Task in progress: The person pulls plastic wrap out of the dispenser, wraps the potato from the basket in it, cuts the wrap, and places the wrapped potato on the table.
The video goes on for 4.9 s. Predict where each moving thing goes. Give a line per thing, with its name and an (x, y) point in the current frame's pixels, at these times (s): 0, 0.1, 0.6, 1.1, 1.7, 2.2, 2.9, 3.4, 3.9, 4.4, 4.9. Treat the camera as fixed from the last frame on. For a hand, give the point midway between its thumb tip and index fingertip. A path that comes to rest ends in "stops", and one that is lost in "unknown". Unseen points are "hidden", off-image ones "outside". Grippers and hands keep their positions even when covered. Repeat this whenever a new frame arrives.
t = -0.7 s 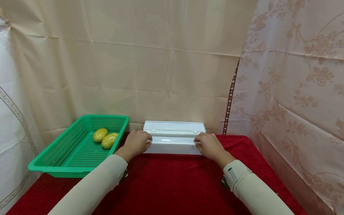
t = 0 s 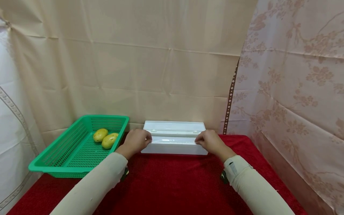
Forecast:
clear plastic wrap: (174, 140) (174, 139) (174, 137) (174, 136) (174, 136) (174, 136) (175, 135) (175, 133) (176, 130) (176, 127) (176, 125)
left hand: (152, 141) (152, 140) (151, 134) (153, 134) (152, 134) (151, 133) (150, 130) (149, 126) (148, 121) (148, 117) (147, 112)
right hand: (196, 143) (196, 142) (196, 138) (197, 137) (198, 137) (202, 135) (203, 132) (204, 128) (205, 125) (209, 118) (210, 113)

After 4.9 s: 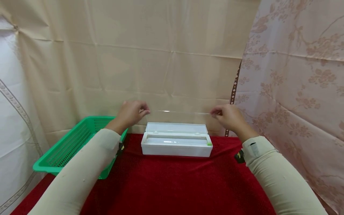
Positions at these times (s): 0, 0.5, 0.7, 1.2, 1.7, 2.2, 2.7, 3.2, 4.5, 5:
clear plastic wrap: (178, 126) (179, 124) (179, 123) (179, 121) (180, 122) (179, 124) (180, 133) (180, 149) (177, 179) (177, 180)
left hand: (150, 113) (149, 108) (149, 106) (148, 104) (146, 105) (142, 112) (139, 129) (136, 153) (142, 212) (143, 212)
right hand: (212, 115) (215, 110) (215, 109) (217, 106) (221, 107) (224, 113) (229, 131) (231, 162) (218, 212) (215, 210)

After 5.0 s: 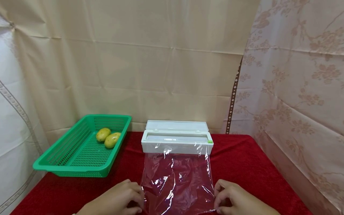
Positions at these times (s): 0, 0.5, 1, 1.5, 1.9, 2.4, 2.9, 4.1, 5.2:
left hand: (144, 211) (145, 207) (144, 207) (144, 209) (147, 199) (142, 150) (124, 117) (114, 130) (113, 139)
right hand: (216, 209) (218, 209) (206, 179) (202, 172) (203, 171) stops

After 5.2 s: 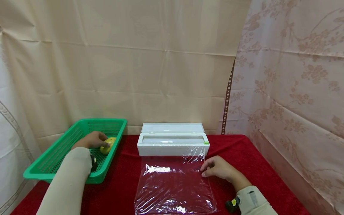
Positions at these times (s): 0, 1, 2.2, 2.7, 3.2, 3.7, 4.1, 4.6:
yellow potato: (108, 145) (106, 139) (114, 127) (133, 139) (149, 148) (169, 171) (174, 180) (176, 186)
left hand: (108, 143) (106, 136) (112, 125) (132, 136) (148, 147) (169, 169) (174, 178) (177, 184)

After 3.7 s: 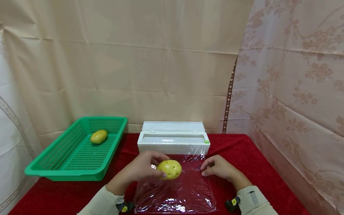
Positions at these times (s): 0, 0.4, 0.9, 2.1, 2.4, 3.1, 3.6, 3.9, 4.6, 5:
clear plastic wrap: (174, 180) (174, 178) (174, 177) (174, 176) (174, 176) (174, 175) (174, 174) (174, 173) stops
yellow potato: (169, 170) (173, 179) (176, 185) stops
left hand: (169, 168) (174, 177) (176, 183) (170, 182) (158, 190) (148, 213) (149, 206) (148, 200) (149, 187) (150, 185)
right hand: (202, 172) (202, 171) (202, 171) (201, 173) (200, 188) (203, 213) (204, 211) (203, 204) (202, 189) (200, 187)

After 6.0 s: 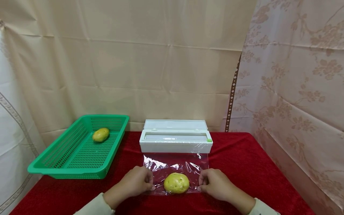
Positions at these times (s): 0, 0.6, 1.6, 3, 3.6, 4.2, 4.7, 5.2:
clear plastic wrap: (176, 170) (177, 170) (177, 168) (176, 162) (176, 160) (176, 157) stops
yellow potato: (177, 183) (177, 183) (178, 184) (176, 170) (176, 166) (176, 162) stops
left hand: (154, 187) (156, 185) (172, 185) (170, 163) (172, 166) (171, 163) stops
right hand: (200, 187) (199, 185) (186, 184) (184, 162) stops

